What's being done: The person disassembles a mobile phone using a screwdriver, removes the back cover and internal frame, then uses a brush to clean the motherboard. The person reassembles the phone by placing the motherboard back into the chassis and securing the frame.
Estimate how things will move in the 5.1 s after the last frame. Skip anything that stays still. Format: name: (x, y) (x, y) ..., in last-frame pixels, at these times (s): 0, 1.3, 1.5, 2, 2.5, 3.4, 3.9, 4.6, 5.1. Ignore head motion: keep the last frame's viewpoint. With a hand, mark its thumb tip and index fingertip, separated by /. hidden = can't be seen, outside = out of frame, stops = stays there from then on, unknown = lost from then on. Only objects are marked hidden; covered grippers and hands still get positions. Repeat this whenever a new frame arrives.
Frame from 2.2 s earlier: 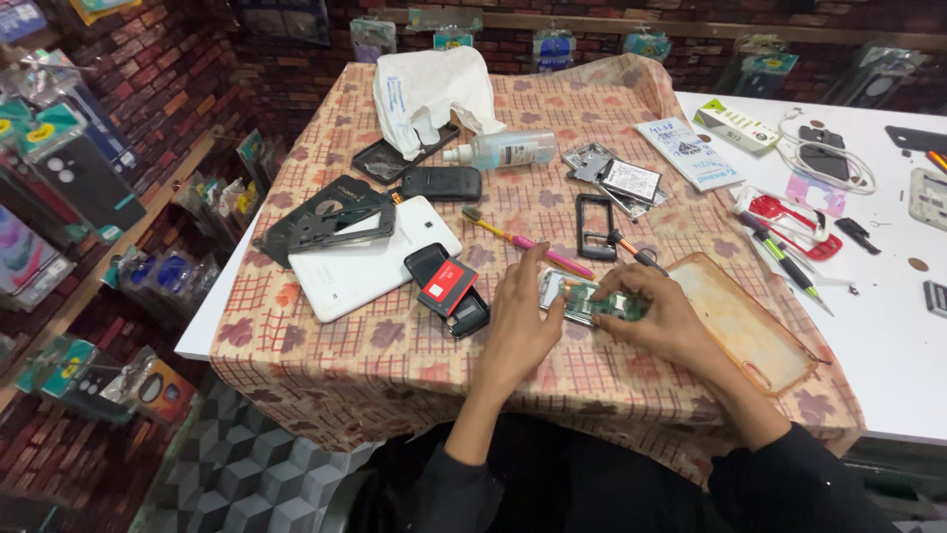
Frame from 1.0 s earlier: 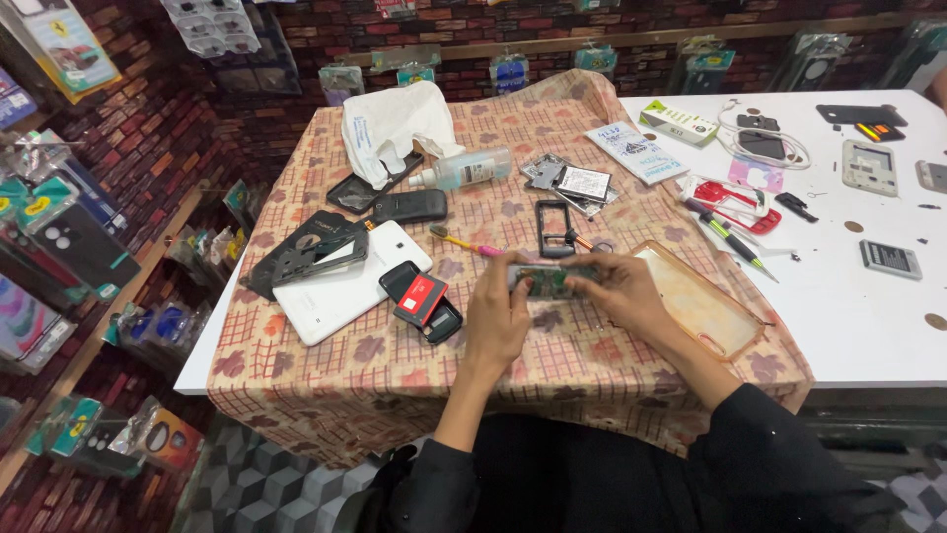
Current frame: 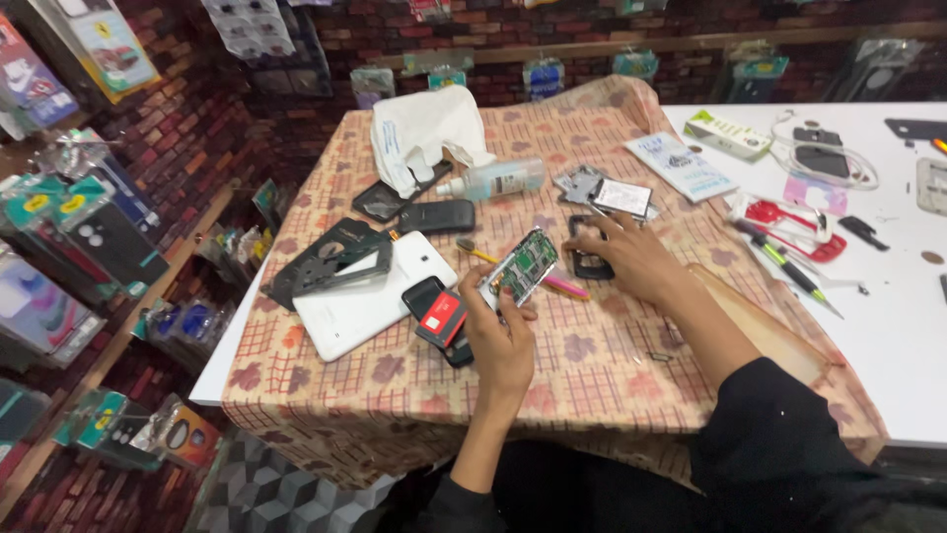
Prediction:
phone body with green motherboard: (518, 269) (550, 301) (554, 302) (538, 307) (540, 306) (539, 298) (544, 296) stops
black phone frame: (589, 247) (601, 250) (575, 264) (539, 304) (540, 304) (540, 296) (544, 294) stops
left hand: (505, 289)/(494, 267) (528, 297)/(526, 280) (513, 288)/(527, 280) (489, 285)/(519, 277) (502, 284)/(520, 274) (534, 295)/(534, 269) (535, 290)/(533, 270) (533, 296)/(533, 274) (536, 305)/(531, 281)
right hand: (615, 269)/(568, 243) (593, 235)/(572, 233) (578, 250)/(563, 241) (552, 288)/(531, 274) (558, 293)/(524, 278) (557, 282)/(539, 266) (573, 282)/(542, 265) (542, 293)/(535, 272) (541, 303)/(543, 279)

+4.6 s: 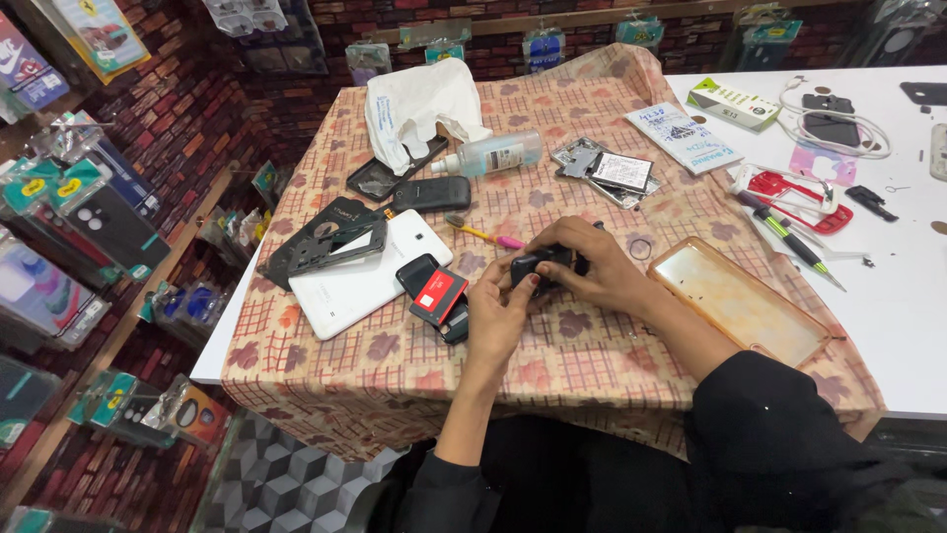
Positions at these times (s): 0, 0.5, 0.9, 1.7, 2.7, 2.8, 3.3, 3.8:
phone body with green motherboard: (542, 269) (545, 271) (550, 268) (546, 272) (531, 258) (531, 258) (530, 249) (528, 245)
black phone frame: (542, 266) (545, 268) (550, 265) (546, 269) (531, 257) (531, 257) (530, 247) (528, 244)
left hand: (532, 274)/(532, 252) (535, 283)/(530, 259) (546, 282)/(544, 248) (547, 285)/(544, 262) (507, 277)/(500, 267) (507, 277)/(503, 265) (499, 264)/(504, 251) (507, 266)/(512, 252)
right hand: (540, 270)/(533, 250) (539, 280)/(541, 256) (543, 273)/(543, 253) (537, 274)/(544, 255) (574, 230)/(556, 221) (573, 230)/(556, 224) (574, 228)/(556, 217) (575, 231)/(560, 227)

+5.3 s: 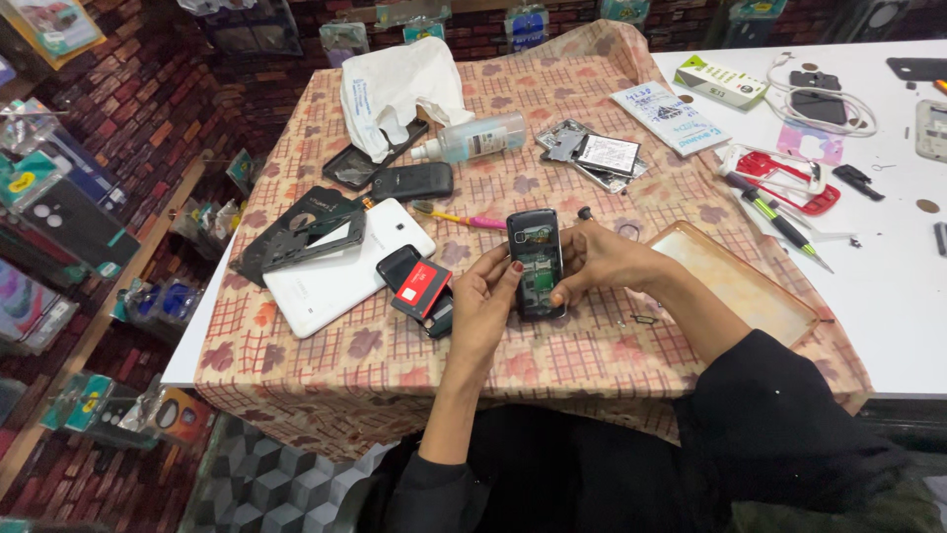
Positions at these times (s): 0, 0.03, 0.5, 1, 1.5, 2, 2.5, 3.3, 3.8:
phone body with green motherboard: (536, 265) (536, 266) (525, 269) (522, 255) (513, 252) (544, 291) (561, 320) (578, 316) (580, 315)
black phone frame: (536, 262) (536, 263) (525, 266) (522, 252) (513, 249) (544, 288) (561, 317) (578, 314) (580, 312)
black and orange screwdriver: hidden hidden hidden hidden (600, 245) (743, 191) (719, 255) (731, 303) (738, 348)
left hand: (519, 264)/(520, 240) (520, 265)/(520, 241) (512, 271)/(509, 246) (514, 278)/(511, 253) (507, 274)/(496, 253) (535, 294)/(528, 264) (545, 307)/(539, 301) (589, 343)/(598, 308) (595, 352)/(603, 312)
right hand: (555, 300)/(541, 276) (554, 302)/(541, 277) (548, 294)/(531, 268) (543, 278)/(527, 254) (586, 246)/(617, 233) (724, 184)/(731, 188) (698, 243)/(701, 248) (734, 292)/(722, 293) (742, 335)/(729, 348)

